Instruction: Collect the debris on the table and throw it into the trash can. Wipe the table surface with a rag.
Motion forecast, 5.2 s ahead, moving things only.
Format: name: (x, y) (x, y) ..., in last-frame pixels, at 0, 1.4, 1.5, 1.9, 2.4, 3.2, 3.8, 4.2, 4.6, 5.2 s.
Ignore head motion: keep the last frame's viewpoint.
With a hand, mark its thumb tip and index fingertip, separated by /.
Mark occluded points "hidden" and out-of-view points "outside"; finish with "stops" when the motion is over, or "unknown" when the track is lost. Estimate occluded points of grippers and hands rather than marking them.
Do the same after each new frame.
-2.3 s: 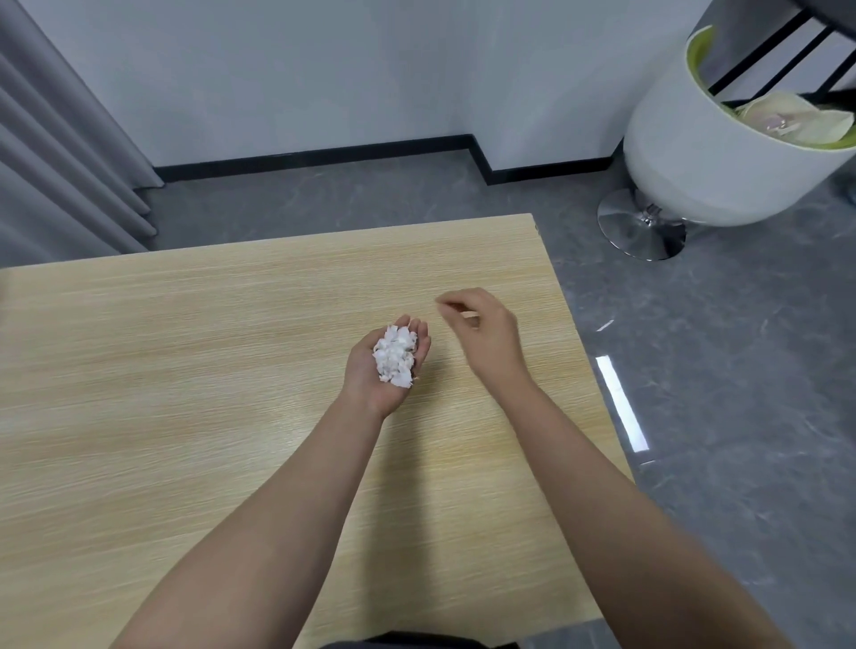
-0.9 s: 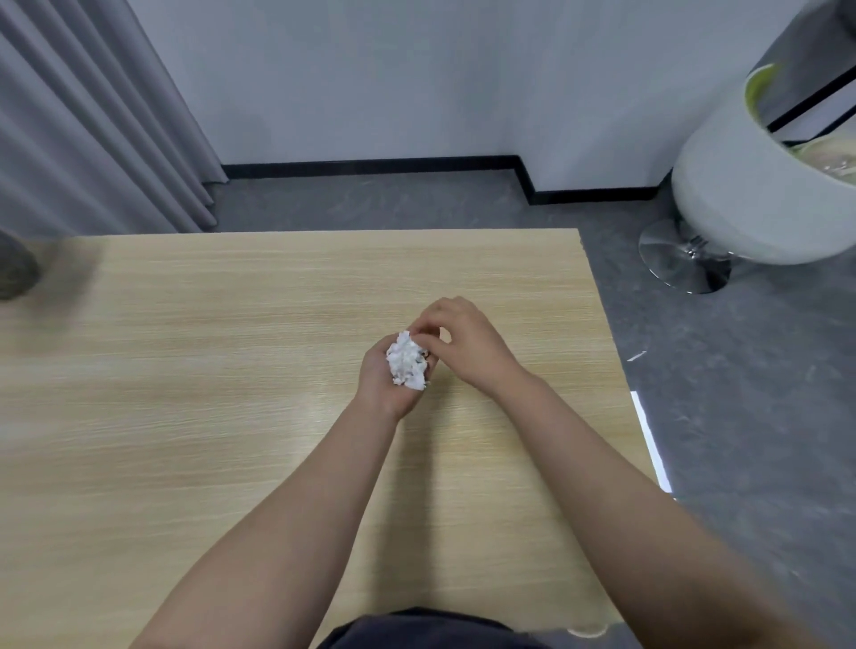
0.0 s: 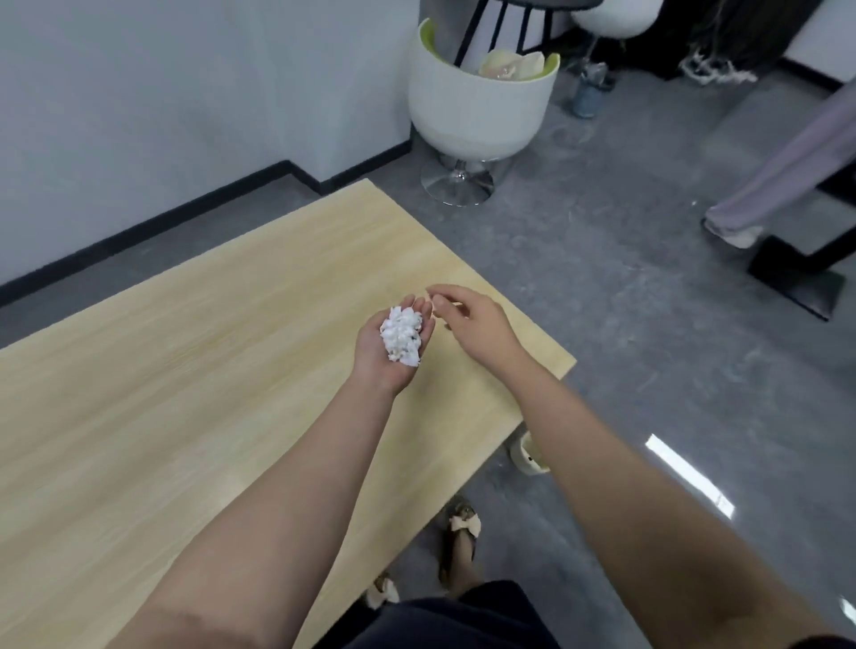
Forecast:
pile of white paper scraps: (401, 335) (575, 430) (565, 434) (542, 441) (537, 449) stops
green knitted rag: hidden hidden hidden (624, 570) (624, 570) (624, 570) (618, 562) (624, 553) (701, 512) outside
left hand: (398, 312)/(419, 295) (589, 418)/(604, 418) (577, 421)/(591, 422) (550, 430)/(561, 433) (541, 430)/(553, 436) (591, 489)/(595, 490) (613, 552)/(608, 546) (623, 539)/(628, 538) (700, 503)/(694, 492) (854, 343)/(852, 341)
right hand: (433, 299)/(424, 292) (623, 442)/(615, 436) (610, 444)/(603, 439) (571, 450)/(566, 446) (553, 455)/(548, 449) (611, 513)/(612, 507) (636, 571)/(641, 574) (639, 555)/(639, 559) (721, 522)/(729, 522) outside

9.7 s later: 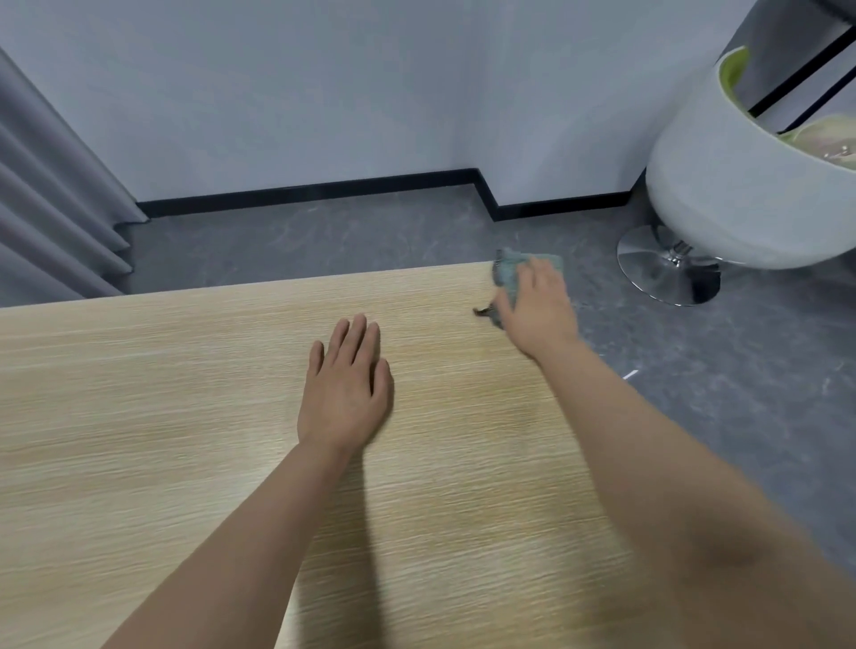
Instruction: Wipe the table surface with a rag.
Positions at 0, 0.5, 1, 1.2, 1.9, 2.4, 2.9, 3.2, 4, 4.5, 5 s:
green knitted rag: (524, 282) (452, 299) (460, 358) (544, 340) (511, 431) (564, 424) (592, 461) (493, 533) (475, 568) (583, 560) (626, 591)
left hand: (379, 355)/(370, 316) (378, 355)/(370, 316) (372, 373)/(366, 336) (372, 407)/(364, 361) (359, 492)/(353, 433) (360, 530)/(351, 469) (358, 563)/(350, 495) (360, 570)/(351, 501) (357, 596)/(348, 521) (358, 626)/(349, 551) outside/(352, 593)
right hand: (500, 289)/(523, 261) (437, 309)/(441, 270) (455, 373)/(455, 326) (533, 354)/(553, 320) (485, 456)/(501, 404) (543, 451)/(562, 406) (583, 491)/(604, 445) (470, 591)/(478, 510) (455, 606)/(463, 530) (563, 592)/(578, 524) (624, 629)/(623, 560)

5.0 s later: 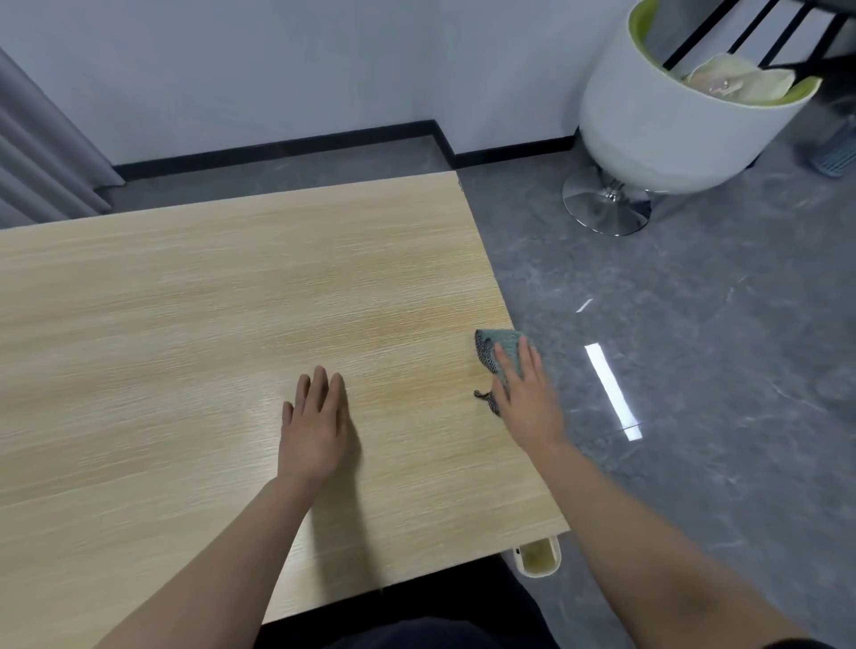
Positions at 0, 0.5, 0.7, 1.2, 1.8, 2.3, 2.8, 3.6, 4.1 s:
green knitted rag: (500, 357) (442, 407) (513, 395) (516, 393) (524, 406) (554, 442) (547, 480) (438, 513) (434, 503)
left hand: (340, 403)/(334, 370) (343, 449)/(337, 406) (342, 457)/(336, 414) (338, 472)/(336, 423) (338, 479)/(335, 431) (338, 481)/(333, 434) (337, 486)/(332, 440) (334, 492)/(331, 446) (332, 501)/(329, 454)
right hand: (497, 376)/(500, 343) (453, 455)/(448, 406) (504, 412)/(516, 379) (513, 408)/(521, 377) (520, 426)/(533, 396) (547, 464)/(557, 432) (538, 504)/(549, 468) (431, 547)/(431, 500) (426, 531)/(429, 482)

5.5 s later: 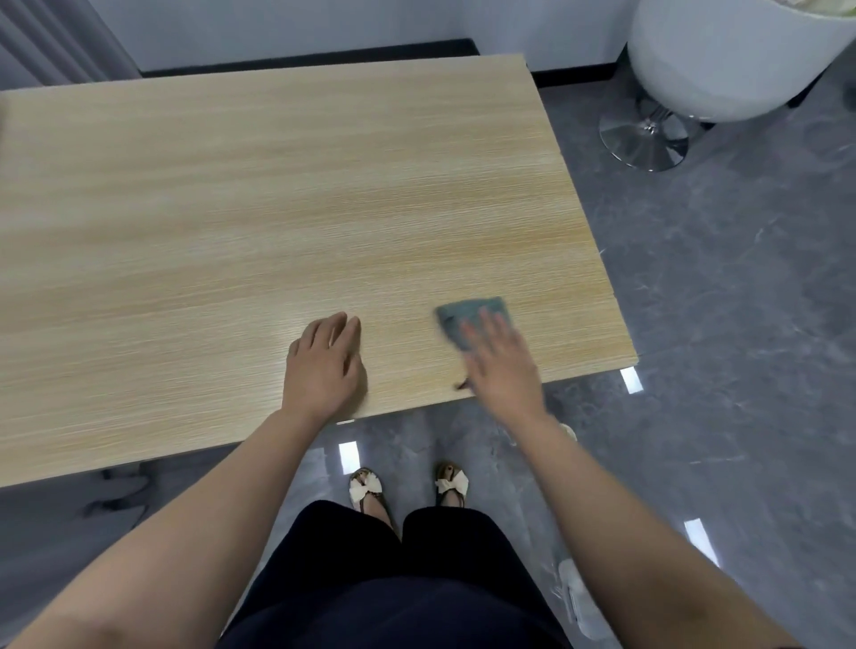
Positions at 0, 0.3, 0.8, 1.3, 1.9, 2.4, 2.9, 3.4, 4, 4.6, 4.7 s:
green knitted rag: (472, 327) (439, 318) (498, 291) (518, 239) (500, 213) (519, 194) (429, 192) (423, 179) (450, 173) (387, 192) (387, 194)
left hand: (354, 355)/(352, 321) (344, 348)/(345, 317) (354, 322)/(355, 288) (346, 278)/(352, 249) (339, 262)/(337, 238) (337, 236)/(336, 209) (334, 206)/(333, 190) (337, 203)/(337, 182) (336, 208)/(338, 183) (336, 192)/(338, 179) (335, 196)/(337, 179)
right hand: (470, 347)/(470, 313) (429, 341)/(432, 302) (471, 302)/(484, 273) (503, 253)/(518, 229) (485, 224)/(498, 202) (519, 204)/(528, 181) (441, 213)/(431, 183) (404, 193)/(400, 175) (452, 182)/(447, 155) (399, 164)/(422, 150) (394, 176)/(407, 173)

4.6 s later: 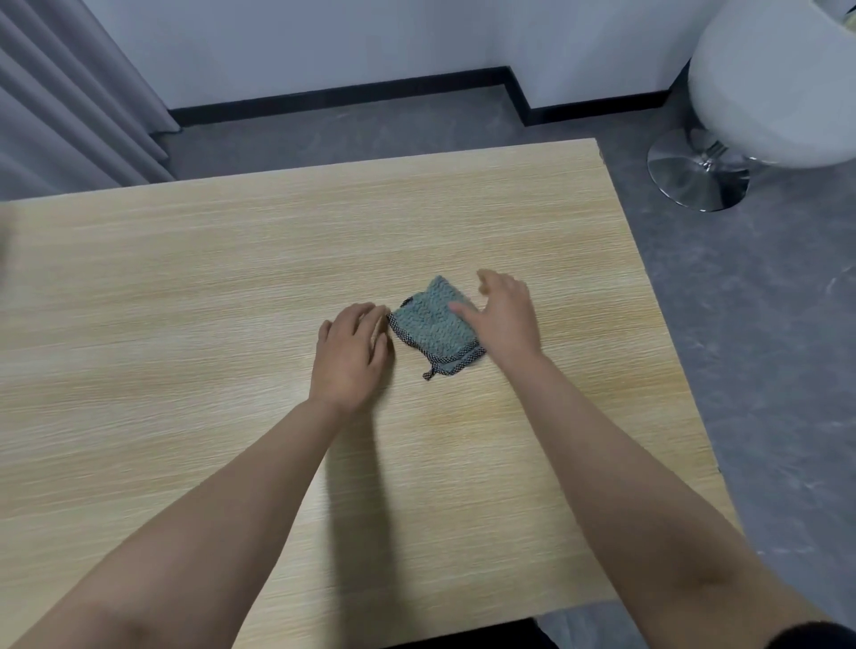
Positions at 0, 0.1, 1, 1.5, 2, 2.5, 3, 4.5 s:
green knitted rag: (439, 325) (438, 326) (486, 280) (435, 294) (490, 270) (490, 239) (486, 206) (485, 152)
left hand: (380, 334)/(381, 310) (378, 335)/(380, 309) (365, 336)/(370, 306) (364, 323)/(361, 289) (363, 301)/(359, 269) (352, 285)/(346, 253) (355, 256)/(345, 226) (357, 256)/(348, 227)
right hand: (455, 297)/(480, 273) (447, 308)/(461, 298) (453, 304)/(469, 261) (426, 309)/(430, 287) (500, 278)/(502, 256) (483, 249)/(492, 228) (475, 216)/(486, 195) (479, 165)/(488, 153)

